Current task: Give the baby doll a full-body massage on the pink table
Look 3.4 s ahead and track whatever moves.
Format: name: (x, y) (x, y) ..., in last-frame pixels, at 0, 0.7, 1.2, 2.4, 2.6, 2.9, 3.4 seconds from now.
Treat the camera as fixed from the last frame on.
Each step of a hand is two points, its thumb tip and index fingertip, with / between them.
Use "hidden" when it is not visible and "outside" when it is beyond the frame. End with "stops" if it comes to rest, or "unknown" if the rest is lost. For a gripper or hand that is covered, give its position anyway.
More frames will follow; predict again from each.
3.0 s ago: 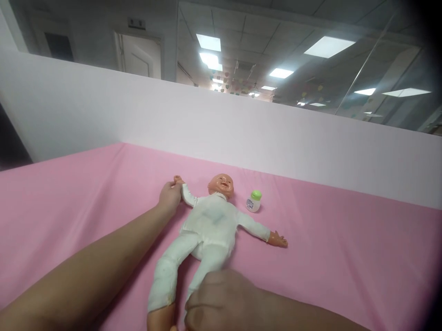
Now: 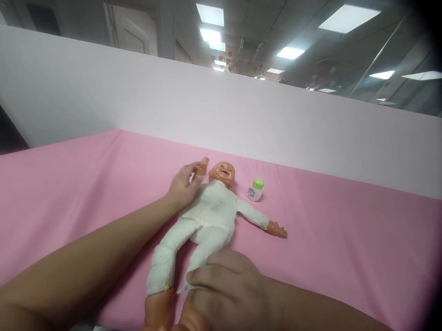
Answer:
left hand: (200, 178)/(202, 165) (205, 184)/(210, 172) (186, 171)/(182, 164) (189, 172)/(186, 164) (211, 194)/(222, 184) (213, 196)/(222, 184) (173, 171)/(165, 164)
right hand: (199, 324)/(188, 301) (227, 228)/(224, 212) (190, 325)/(187, 318) (196, 324)/(190, 302) (222, 242)/(220, 228) (228, 216)/(221, 202) outside/(200, 318)

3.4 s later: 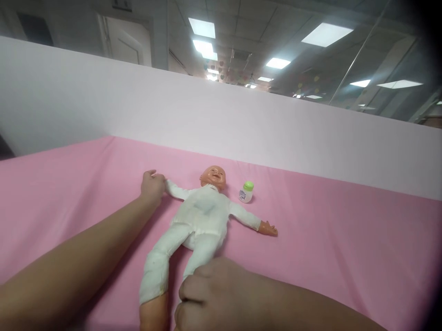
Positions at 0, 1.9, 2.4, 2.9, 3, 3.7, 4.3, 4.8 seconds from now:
baby doll with white cloth body: (203, 213) (197, 210) (204, 211) (221, 210) (223, 211) (211, 202) stops
right hand: outside/(189, 318) (221, 216)/(223, 198) (232, 215)/(226, 200) (238, 215)/(234, 207) (236, 213)/(233, 207) (235, 211)/(229, 207) (210, 234)/(221, 194) (218, 243)/(220, 195)

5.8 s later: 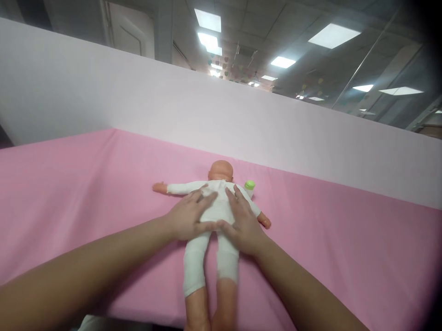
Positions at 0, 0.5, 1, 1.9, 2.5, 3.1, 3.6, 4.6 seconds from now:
baby doll with white cloth body: (218, 206) (216, 206) (216, 211) (215, 217) (215, 217) (214, 218) (212, 216) (221, 211)
left hand: (217, 225)/(217, 193) (214, 231)/(212, 225) (211, 222)/(214, 221) (210, 215)/(214, 209) (212, 221)/(219, 203) (212, 224)/(218, 195) (204, 199)/(201, 199) (215, 226)/(220, 190)
right hand: (218, 222)/(226, 190) (218, 232)/(216, 230) (221, 224)/(215, 222) (224, 223)/(221, 213) (216, 227)/(217, 204) (216, 228)/(222, 196) unknown

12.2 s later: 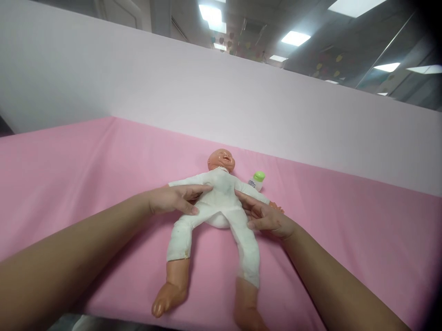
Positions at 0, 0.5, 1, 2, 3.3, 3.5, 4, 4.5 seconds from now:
baby doll with white cloth body: (220, 197) (220, 198) (221, 199) (218, 214) stops
left hand: (199, 214)/(217, 188) (217, 224)/(211, 186) (218, 202)/(213, 206) (223, 155)/(219, 155) (222, 161)/(220, 157) (219, 161)/(217, 156) (220, 159)/(218, 156) (223, 162)/(220, 158)
right hand: (249, 228)/(235, 190) (230, 225)/(232, 190) (232, 212)/(230, 211) (230, 161)/(230, 158) stops

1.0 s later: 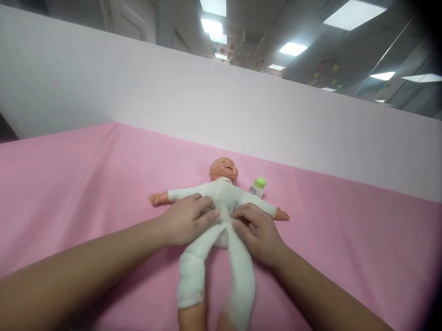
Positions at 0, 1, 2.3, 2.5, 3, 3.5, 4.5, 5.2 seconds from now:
baby doll with white cloth body: (222, 208) (220, 221) stops
left hand: (220, 211)/(214, 214) (224, 162)/(220, 162) (224, 167)/(221, 163) (220, 167)/(218, 162) (221, 166)/(219, 163) (224, 168)/(221, 164) unknown
right hand: (234, 222)/(232, 220) (231, 168)/(231, 165) (230, 168)/(234, 167) (233, 169)/(234, 166) (230, 172)/(233, 165) (230, 170)/(233, 167) (233, 169)/(235, 167) (229, 170)/(235, 167)

